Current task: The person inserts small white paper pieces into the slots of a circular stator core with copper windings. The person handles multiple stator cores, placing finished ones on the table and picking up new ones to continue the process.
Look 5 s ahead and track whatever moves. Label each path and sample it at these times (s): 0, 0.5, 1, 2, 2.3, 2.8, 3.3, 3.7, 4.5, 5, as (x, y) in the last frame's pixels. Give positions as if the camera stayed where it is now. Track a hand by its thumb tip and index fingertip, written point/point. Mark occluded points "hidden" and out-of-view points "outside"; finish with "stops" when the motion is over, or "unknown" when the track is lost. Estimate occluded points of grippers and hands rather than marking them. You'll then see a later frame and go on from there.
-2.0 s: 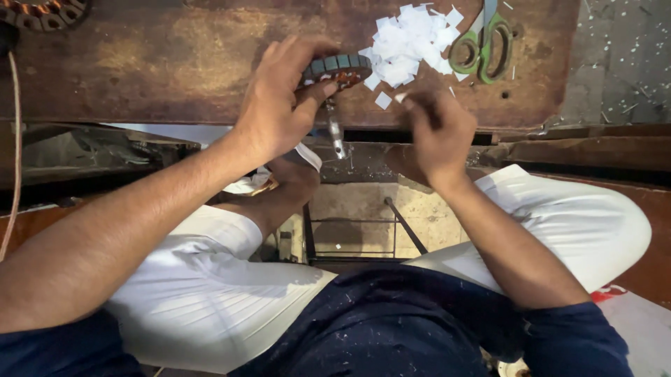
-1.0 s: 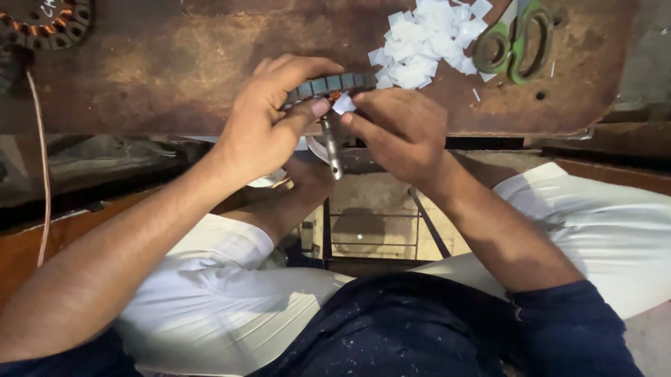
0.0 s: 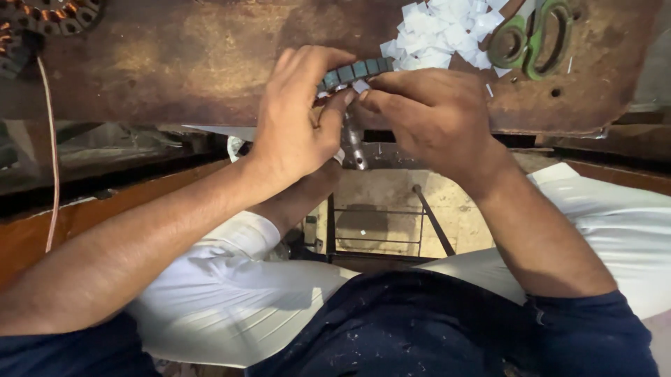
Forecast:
blue-grey rimmed stator core with shaft: (351, 80) (348, 76) (367, 82) (369, 93) (363, 81) (367, 88) (345, 84) (353, 88) (355, 79) (357, 80)
small white paper piece: hidden hidden hidden hidden hidden hidden hidden hidden (403, 92) (371, 92)
left hand: (341, 92)/(350, 59) (356, 88)/(348, 47) (367, 90)/(372, 59) (360, 130)/(365, 87) (360, 100)/(370, 58) (351, 113)/(369, 72) (330, 104)/(344, 66) (336, 102)/(353, 71) (338, 95)/(349, 56) (341, 99)/(357, 64)
right hand: (378, 100)/(371, 98) (371, 107)/(351, 79) (392, 95)/(385, 77) (400, 116)/(398, 89) (390, 94)/(395, 76) (385, 101)/(392, 71) (373, 99)/(365, 64) (362, 100)/(366, 77) (416, 106)/(411, 90) (386, 102)/(380, 96)

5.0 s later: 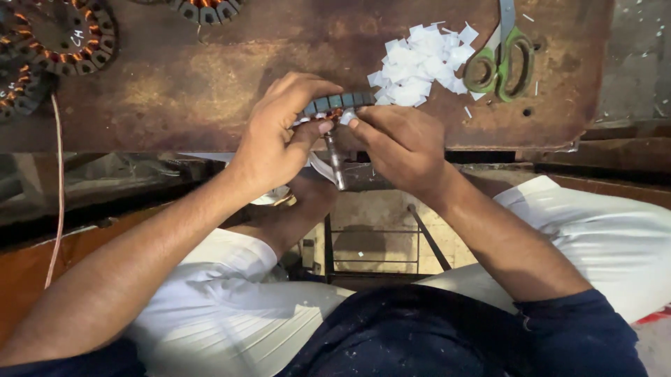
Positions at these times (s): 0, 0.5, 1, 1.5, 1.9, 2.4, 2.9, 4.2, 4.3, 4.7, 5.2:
blue-grey rimmed stator core with shaft: (333, 107) (334, 110) (338, 110) (336, 102) (333, 109) (336, 110) (343, 137) (339, 111) (338, 112) (344, 120) (323, 115)
left hand: (321, 125)/(332, 93) (322, 126)/(338, 96) (328, 129)/(336, 94) (326, 118)/(329, 95) (327, 123)/(336, 93) (332, 124)/(338, 95) (341, 158)/(345, 122) (336, 130)/(341, 97) (337, 128)/(341, 95) (336, 134)/(343, 101) (315, 135)/(324, 102)
right hand: (362, 125)/(354, 121) (359, 133)/(355, 129) (363, 128)/(354, 119) (353, 126)/(345, 113) (355, 125)/(343, 112) (360, 124)/(344, 113) (365, 142)/(378, 109) (368, 123)/(363, 116) (369, 123)/(364, 115) (365, 121)/(367, 96) (346, 130)/(354, 87)

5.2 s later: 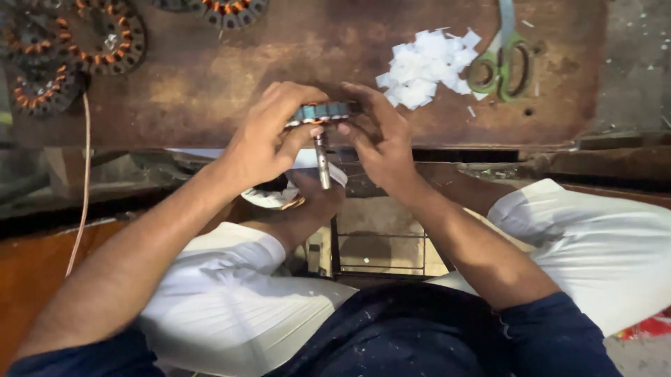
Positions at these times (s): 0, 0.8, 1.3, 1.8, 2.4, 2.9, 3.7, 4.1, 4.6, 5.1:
blue-grey rimmed stator core with shaft: (320, 113) (334, 125) (329, 138) (328, 135) (330, 133) (320, 143) (337, 133) (319, 105) (307, 90) (309, 99)
left hand: (312, 133)/(320, 100) (314, 141)/(321, 112) (308, 167)/(317, 119) (305, 162)/(327, 136) (320, 152)/(329, 123) (310, 164)/(330, 124) (317, 145)/(333, 112) (325, 105)/(317, 77) (292, 77)/(287, 74) (255, 71)/(244, 43)
right hand: (344, 129)/(350, 87) (339, 135)/(342, 106) (340, 163)/(345, 120) (342, 157)/(352, 117) (342, 149)/(341, 120) (347, 150)/(340, 141) (348, 120)/(349, 113) (345, 121)/(340, 100) (339, 125)/(338, 71) (319, 123)/(311, 61)

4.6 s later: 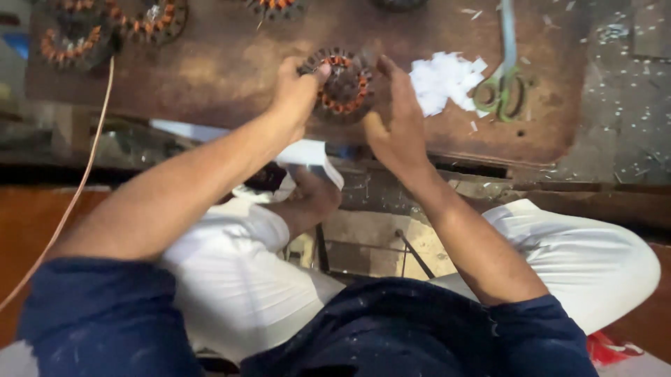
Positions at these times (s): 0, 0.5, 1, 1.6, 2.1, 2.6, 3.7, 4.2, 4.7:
blue-grey rimmed stator core with shaft: (338, 82) (338, 86) (330, 79) (339, 71) (343, 67) (397, 69) (542, 101) (511, 85) (379, 86)
left hand: (328, 67)/(320, 64) (304, 49)/(294, 23) (314, 62)/(319, 10) (314, 65)/(321, 18) (311, 75)/(304, 0) (436, 116)/outside (551, 144)/(571, 17) (484, 25)/(533, 23) outside
right hand: (371, 112)/(382, 61) (347, 111)/(355, 51) (337, 95)/(361, 47) (336, 95)/(375, 52) (334, 91)/(362, 54) (435, 33)/outside (556, 65)/outside (540, 117)/(586, 10) (371, 60)/(375, 34)

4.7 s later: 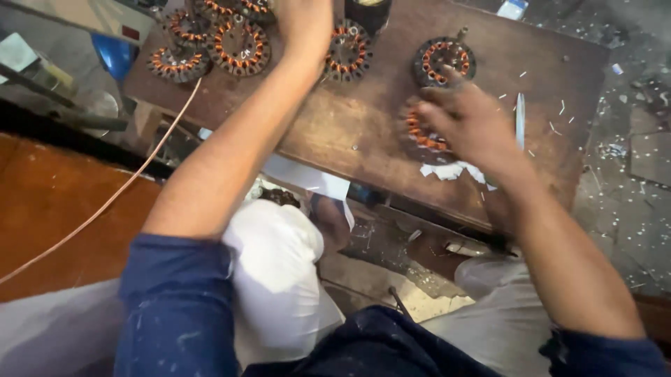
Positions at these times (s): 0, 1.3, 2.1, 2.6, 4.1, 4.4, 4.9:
blue-grey rimmed stator core with shaft: (432, 128) (423, 61) stops
yellow rimmed stator core with shaft: (345, 50) (339, 82) (337, 77) (347, 68) (347, 68) (347, 68) (334, 67)
left hand: outside (315, 61)/(311, 57) (310, 49)/(301, 44) (308, 71)/(295, 41) (453, 162)/(457, 158) (447, 159)/(447, 153) (319, 91)/(325, 72)
right hand: (422, 109)/(425, 92) (482, 177)/(485, 156) (475, 181)/(476, 157) (428, 200)/(430, 172) (467, 161)/(457, 155) (457, 165)/(454, 151) (458, 157)/(459, 152)

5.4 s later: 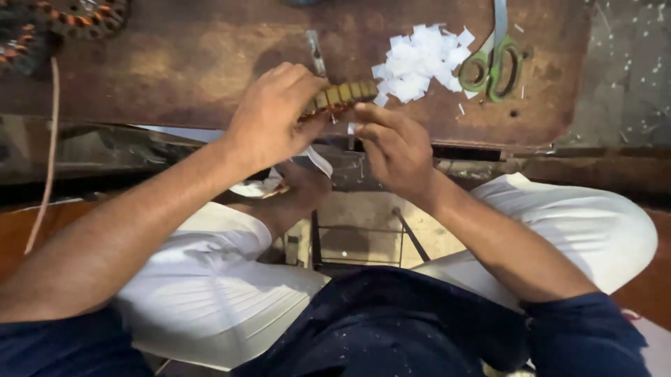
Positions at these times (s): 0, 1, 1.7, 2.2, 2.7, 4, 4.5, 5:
yellow rimmed stator core with shaft: (335, 99) (337, 102) (340, 98) (343, 97) (344, 112) (341, 99) (329, 86) (332, 92)
small white paper piece: (353, 129) (360, 122) (351, 109) (346, 109) (354, 124) hidden hidden hidden
left hand: (320, 117)/(325, 83) (327, 118)/(346, 83) (333, 111)/(335, 91) (329, 112)/(339, 87) (348, 135)/(350, 97) (309, 113)/(333, 83) (317, 101)/(324, 75) (327, 109)/(336, 71)
right hand: (364, 130)/(365, 126) (364, 123)/(366, 121) (359, 122)/(359, 112) (361, 115)/(354, 110) (371, 124)/(383, 102) (346, 113)/(348, 82) (397, 125)/(410, 84) (381, 137)/(381, 129)

